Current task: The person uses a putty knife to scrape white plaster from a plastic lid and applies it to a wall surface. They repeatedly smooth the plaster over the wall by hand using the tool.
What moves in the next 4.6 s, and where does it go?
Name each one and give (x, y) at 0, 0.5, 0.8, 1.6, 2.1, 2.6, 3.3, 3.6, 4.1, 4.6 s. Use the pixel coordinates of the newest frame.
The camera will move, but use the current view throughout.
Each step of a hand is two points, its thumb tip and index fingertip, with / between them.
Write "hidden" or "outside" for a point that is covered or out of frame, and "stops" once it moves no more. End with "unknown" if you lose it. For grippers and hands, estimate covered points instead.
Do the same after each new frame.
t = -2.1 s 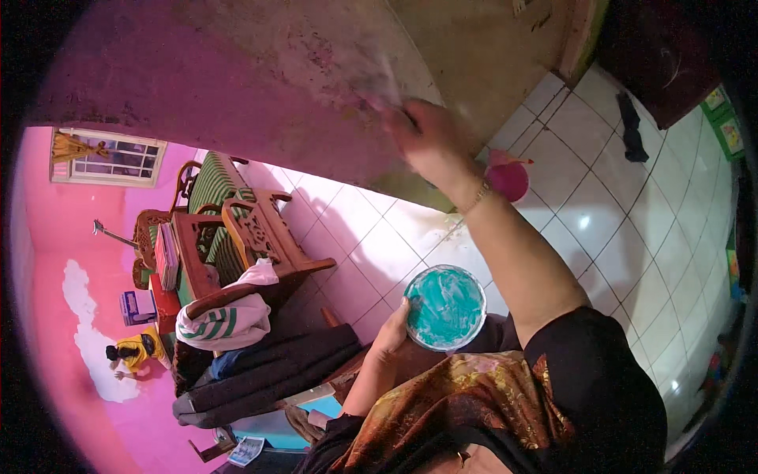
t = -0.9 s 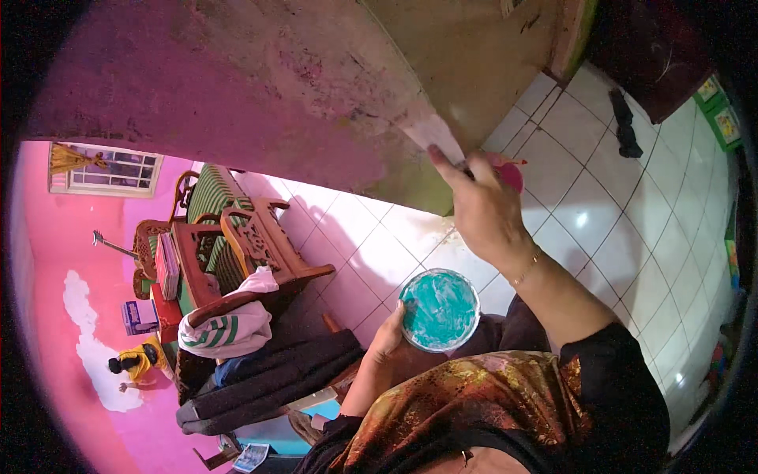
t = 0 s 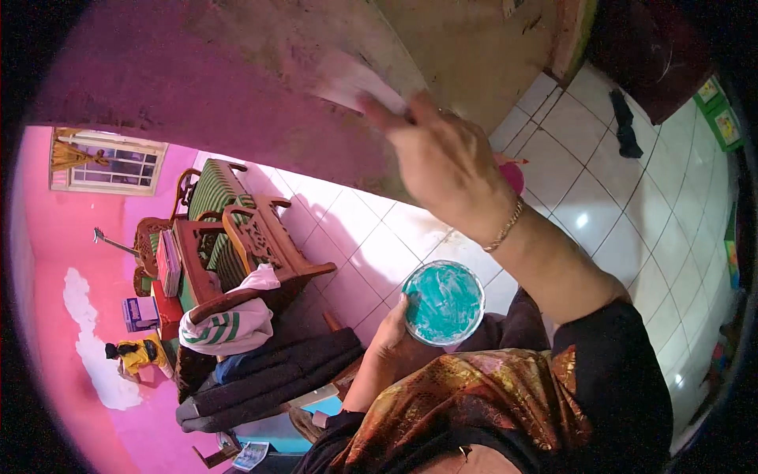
teal plastic lid: (443, 303) (445, 303) (440, 304) (428, 308) (429, 306) (433, 308) stops
putty knife with black handle: (368, 90) (349, 89) (327, 50) (361, 125) (357, 98) (360, 104) (363, 104) (354, 105) (351, 59) (362, 95)
right hand: (414, 132)/(372, 99) (403, 133)/(369, 101) (390, 109)/(340, 78) (383, 173)/(359, 135) (379, 154)/(351, 107) (382, 146)/(352, 107) (378, 145)/(358, 113) (375, 142)/(353, 112) (373, 108)/(350, 72) (383, 130)/(356, 94)

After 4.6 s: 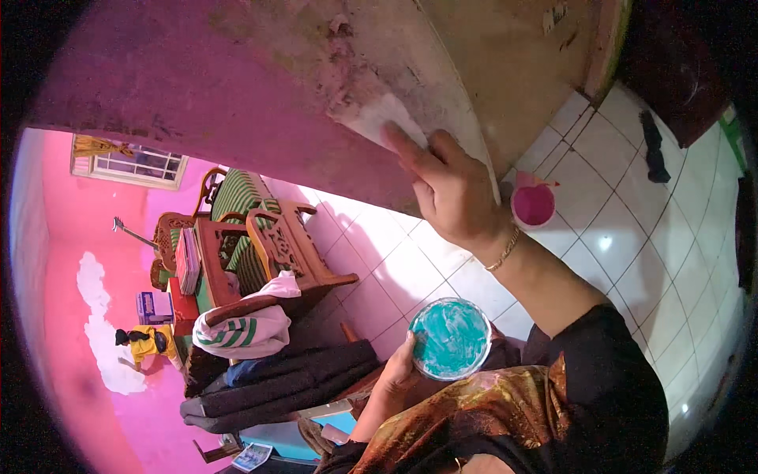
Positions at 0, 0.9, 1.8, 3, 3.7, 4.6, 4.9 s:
teal plastic lid: (450, 339) (454, 337) (414, 334) (517, 318) (469, 298) (447, 288) (446, 279)
putty knife with black handle: (392, 121) (373, 57) (454, 257) (645, 337) (573, 305) (544, 275) (528, 295)
left hand: (411, 332)/(436, 332) (416, 329)/(438, 330) (376, 330)/(402, 324) (429, 329)/(473, 291) (378, 314)/(419, 280) (369, 279)/(413, 273) (388, 286)/(422, 269)
right hand: (414, 161)/(384, 120) (405, 121)/(369, 80) (463, 256)/(463, 272) (675, 330)/(652, 351) (621, 313)/(605, 326) (582, 279)/(567, 268) (556, 299)/(545, 289)

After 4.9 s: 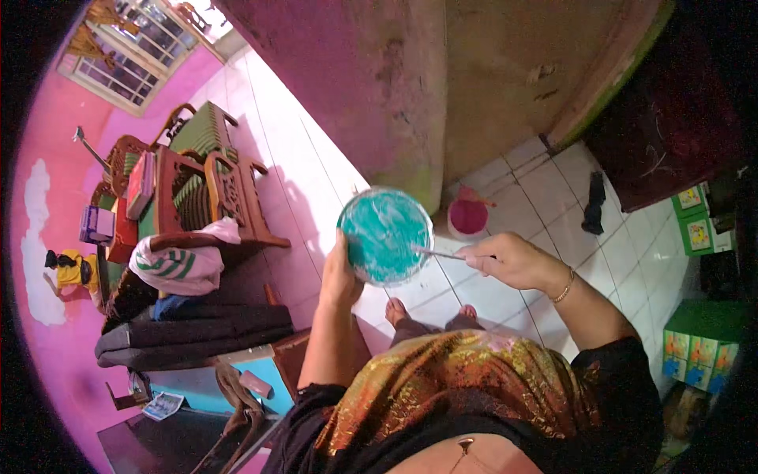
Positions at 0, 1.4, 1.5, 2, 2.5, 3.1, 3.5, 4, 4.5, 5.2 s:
teal plastic lid: (385, 237) (363, 277) (361, 277) (365, 276) (366, 277) (365, 279) (362, 282) (349, 272) (344, 280) (354, 276)
putty knife with black handle: (450, 256) (395, 74) (408, 127) (427, 127) (390, 110) (397, 120) (423, 49) (418, 97) (402, 79) (406, 118)
left hand: (339, 230)/(366, 227) (325, 262)/(346, 268) (323, 261)/(342, 265) (330, 261)/(350, 265) (330, 258)/(349, 264) (329, 263)/(350, 268) (325, 268)/(346, 271) (313, 264)/(337, 262) (306, 274)/(327, 270) (317, 271)/(340, 268)
right hand: (471, 262)/(463, 256) (393, 124)/(389, 83) (404, 162)/(401, 126) (428, 161)/(424, 127) (397, 151)/(390, 117) (391, 126)/(393, 150) (414, 115)/(425, 72) (419, 146)/(416, 94) (409, 136)/(396, 88) (405, 116)/(390, 150)

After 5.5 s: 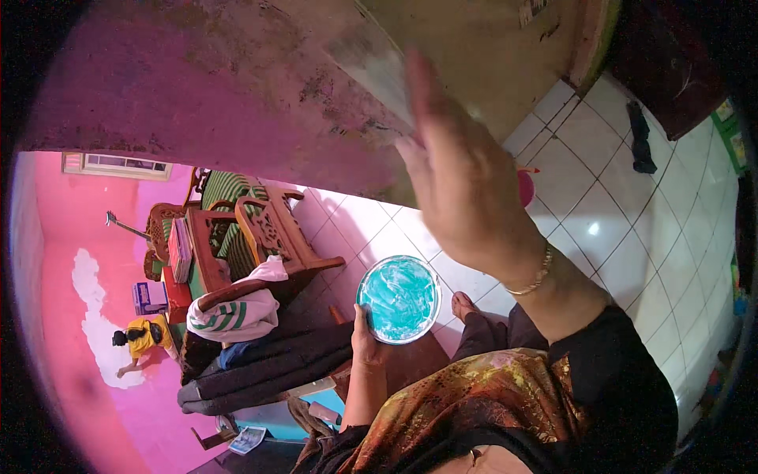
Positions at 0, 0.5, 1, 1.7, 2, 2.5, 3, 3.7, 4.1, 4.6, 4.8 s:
putty knife with black handle: (386, 81) (366, 117) (370, 127) (392, 140) (363, 93) (378, 115) (381, 119) (367, 126) (365, 100) (356, 105) (349, 98)
left hand: (356, 303)/(381, 294) (360, 305)/(383, 296) (366, 304)/(389, 295) (371, 307)/(391, 299) (363, 313)/(384, 304) (361, 307)/(384, 299) stops
right hand: (413, 137)/(405, 96) (423, 149)/(375, 100) (425, 160)/(387, 108) (408, 179)/(395, 139) (377, 126)/(362, 87) (397, 145)/(381, 113) (388, 154)/(377, 115) (377, 144)/(360, 113) (385, 137)/(365, 104) (378, 140)/(359, 107) (369, 133)/(353, 95)

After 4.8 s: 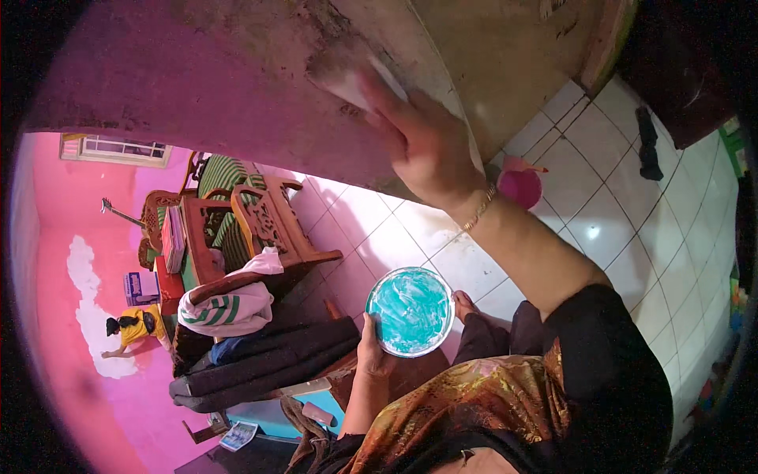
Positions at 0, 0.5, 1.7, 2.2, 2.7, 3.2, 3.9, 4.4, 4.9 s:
putty knife with black handle: (359, 81) (344, 51) (381, 85) (389, 73) outside (463, 238) (402, 46) (375, 20) (383, 39)
right hand: (380, 122)/(364, 76) (373, 103)/(352, 59) (393, 122)/(383, 76) (393, 105)/(385, 61) (393, 62)/(379, 12) (473, 242)/(464, 231) (414, 86)/(401, 35) (408, 76)/(386, 25) (407, 98)/(393, 50)

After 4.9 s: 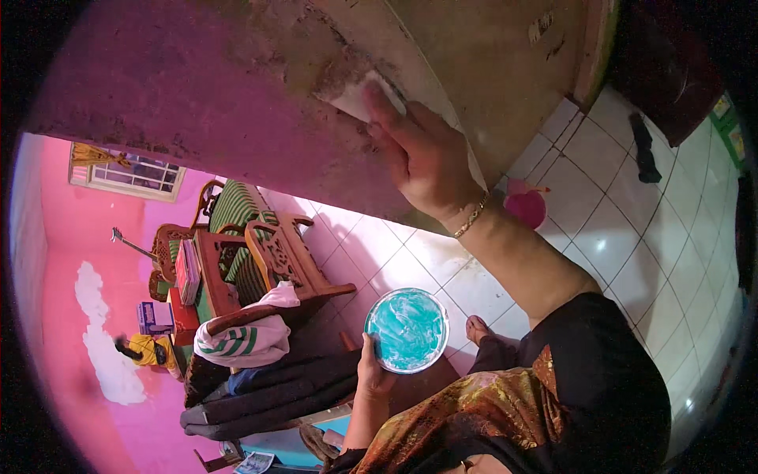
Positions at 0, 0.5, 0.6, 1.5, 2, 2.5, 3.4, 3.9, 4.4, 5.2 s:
teal plastic lid: (406, 331) (404, 328) (405, 328) (406, 328) (406, 330) (406, 331) (402, 342) (390, 336) (390, 342) (400, 326)
putty knife with black handle: (365, 96) (384, 138) (418, 164) (403, 144) (388, 133) (358, 105) (480, 219) (470, 250) (467, 269) (498, 284)
right hand: (391, 145)/(373, 106) (399, 172)/(388, 137) (418, 188)/(412, 154) (407, 163)/(395, 130) (402, 157)/(385, 120) (381, 137)/(362, 100) (483, 230)/(479, 203) (496, 272)/(490, 251) (462, 264)/(463, 260) (496, 291)/(500, 294)

